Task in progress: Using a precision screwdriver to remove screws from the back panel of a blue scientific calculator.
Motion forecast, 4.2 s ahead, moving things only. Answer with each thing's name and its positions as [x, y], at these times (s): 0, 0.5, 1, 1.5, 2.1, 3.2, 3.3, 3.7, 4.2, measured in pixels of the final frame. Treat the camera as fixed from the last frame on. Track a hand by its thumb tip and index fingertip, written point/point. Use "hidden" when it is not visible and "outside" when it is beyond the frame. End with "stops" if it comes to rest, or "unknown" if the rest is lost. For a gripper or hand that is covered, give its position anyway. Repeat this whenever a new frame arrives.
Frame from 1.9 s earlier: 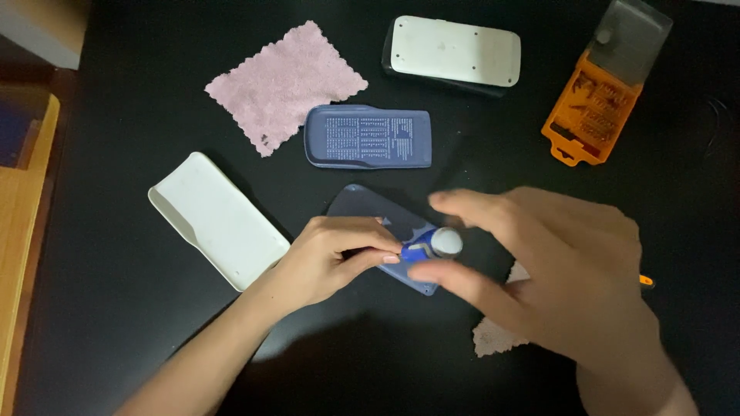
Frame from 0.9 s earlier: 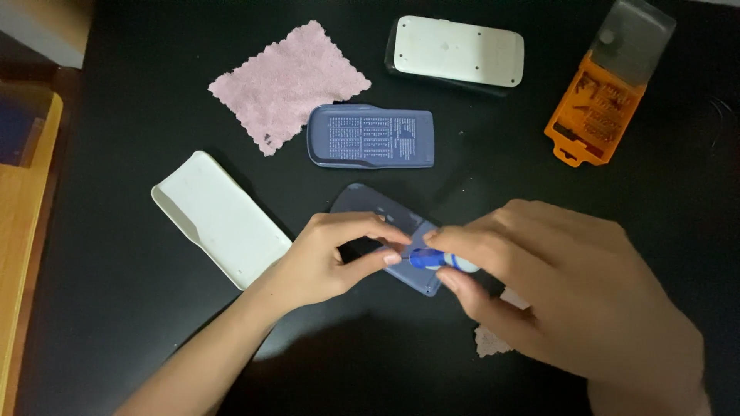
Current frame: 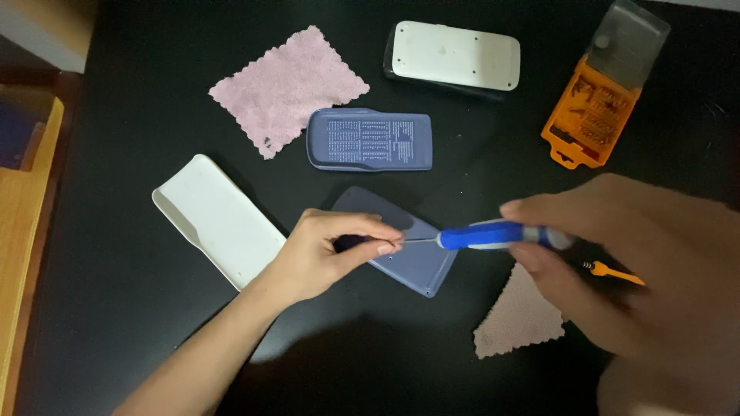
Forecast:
blue and grey precision screwdriver: [486, 236] [541, 243] [538, 242] [490, 208] [523, 205] [541, 205] [536, 208] [504, 217] [492, 225]
blue scientific calculator: [390, 240] [390, 240] [390, 240] [396, 244] [432, 260] [372, 244] [372, 244] [372, 247] [372, 250]
tiny dark screw: [397, 242] [264, 140] [265, 140] hidden hidden hidden hidden hidden hidden
left hand: [390, 252]/[401, 232] [254, 143]/[259, 137] [250, 138]/[262, 133] [361, 253]/[359, 183] [393, 262]/[406, 227] [403, 287]/[395, 254] [409, 282]/[402, 212] stops
right hand: [523, 260]/[510, 201] [610, 266]/[591, 206] [600, 260]/[583, 217] [530, 238]/[517, 178] [548, 225]/[541, 166] [555, 221]/[564, 168] [548, 226]/[560, 173] [512, 239]/[521, 198] [492, 250]/[509, 214]

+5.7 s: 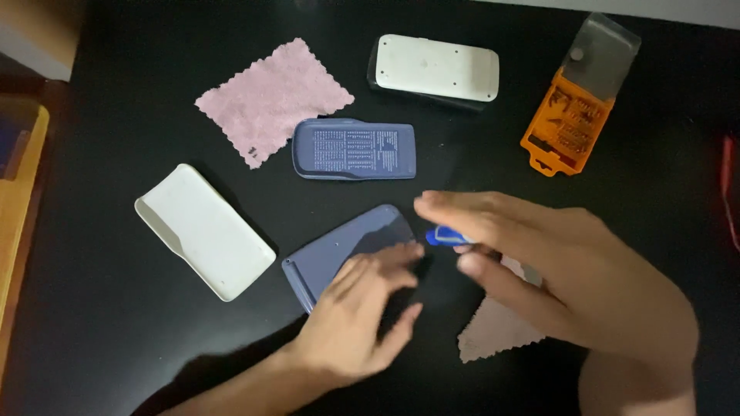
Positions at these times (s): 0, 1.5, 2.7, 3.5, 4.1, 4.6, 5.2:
blue and grey precision screwdriver: [452, 237] [448, 239] [462, 226] [450, 227] [467, 233] [471, 210] [467, 229]
left hand: [417, 305]/[413, 280] [413, 293]/[422, 248] stops
right hand: [466, 267]/[426, 213] [442, 241]/[409, 161] [480, 245]/[460, 218] [471, 253]/[446, 238] [458, 252]/[458, 209] [449, 208]/[473, 185] [447, 239]/[450, 207]

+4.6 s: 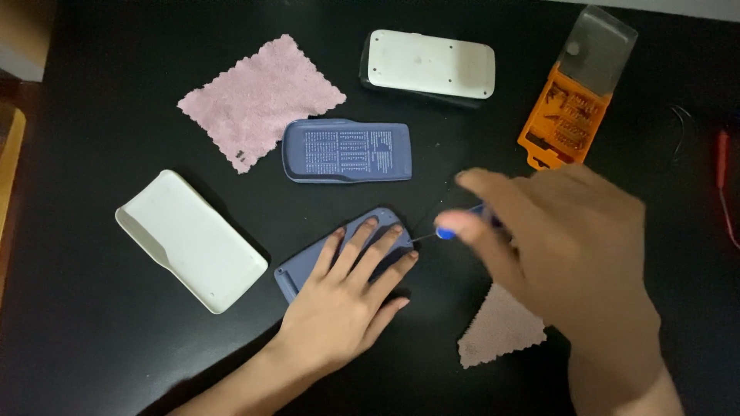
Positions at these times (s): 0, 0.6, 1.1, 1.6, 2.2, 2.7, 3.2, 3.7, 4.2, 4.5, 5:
blue and grey precision screwdriver: [465, 222] [461, 241] [456, 249] [474, 253] [459, 240] [465, 253] [479, 238] [497, 269] [486, 261] [499, 246] [498, 243]
tiny dark screw: hidden hidden hidden hidden hidden hidden hidden [391, 269] [379, 259] [256, 165] [241, 155]
left hand: [407, 300]/[414, 254] [406, 302]/[414, 255] [407, 301]/[414, 255] [407, 300]/[414, 257] [407, 301]/[414, 256] [407, 301]/[414, 256] [405, 300]/[415, 258] [392, 286]/[380, 252] [376, 267]/[372, 253] [255, 172]/[254, 167] [222, 155]/[232, 151]
right hand: [441, 220]/[466, 194] [440, 252]/[443, 218] [469, 265]/[435, 235] [463, 261]/[454, 208] [468, 253]/[449, 222] [456, 260]/[444, 226] [482, 260]/[483, 226] [512, 300]/[504, 233] [503, 295]/[503, 235] [530, 292]/[520, 217] [520, 285]/[518, 213]

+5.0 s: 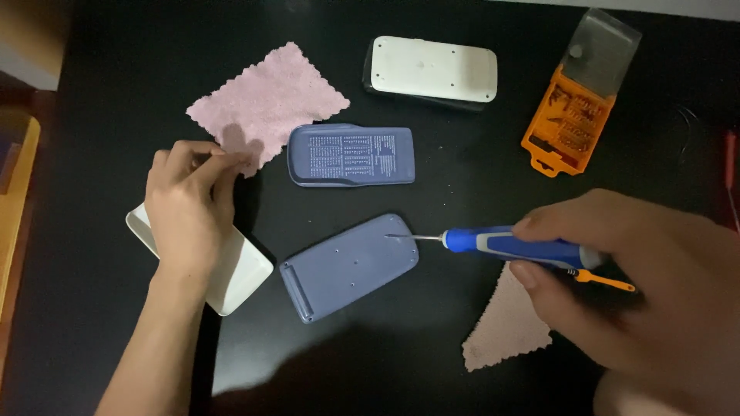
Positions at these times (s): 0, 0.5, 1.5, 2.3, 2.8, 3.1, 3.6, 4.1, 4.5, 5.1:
blue and grey precision screwdriver: [499, 244] [499, 240] [497, 241] [485, 217] [461, 218] [458, 218] [444, 207] [433, 213] [444, 211] [448, 229]
left hand: [229, 160]/[239, 156] [207, 161]/[216, 145] [228, 161]/[226, 156] [333, 225]/[311, 192] [400, 290]/[370, 221] stops
right hand: [521, 285]/[518, 214] [517, 280]/[517, 210] [511, 279]/[508, 211] [500, 248]/[501, 187] [474, 238]/[474, 201] [469, 238]/[471, 202] [438, 222]/[447, 186] [437, 233]/[419, 193] [450, 215]/[450, 179] [466, 230]/[475, 198]

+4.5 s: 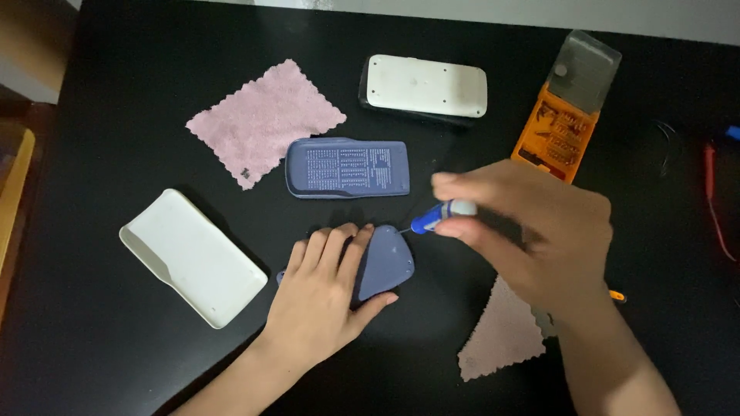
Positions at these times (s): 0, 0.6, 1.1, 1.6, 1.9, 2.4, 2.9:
blue and grey precision screwdriver: [436, 216] [439, 232] [428, 210] [431, 196] [445, 193] [430, 225] [434, 212]
right hand: [441, 220]/[440, 186] [456, 233]/[464, 203] [465, 194]/[427, 196] [458, 193]/[442, 176] [484, 171]/[441, 180] [460, 221]/[420, 214] [445, 213]/[453, 193]

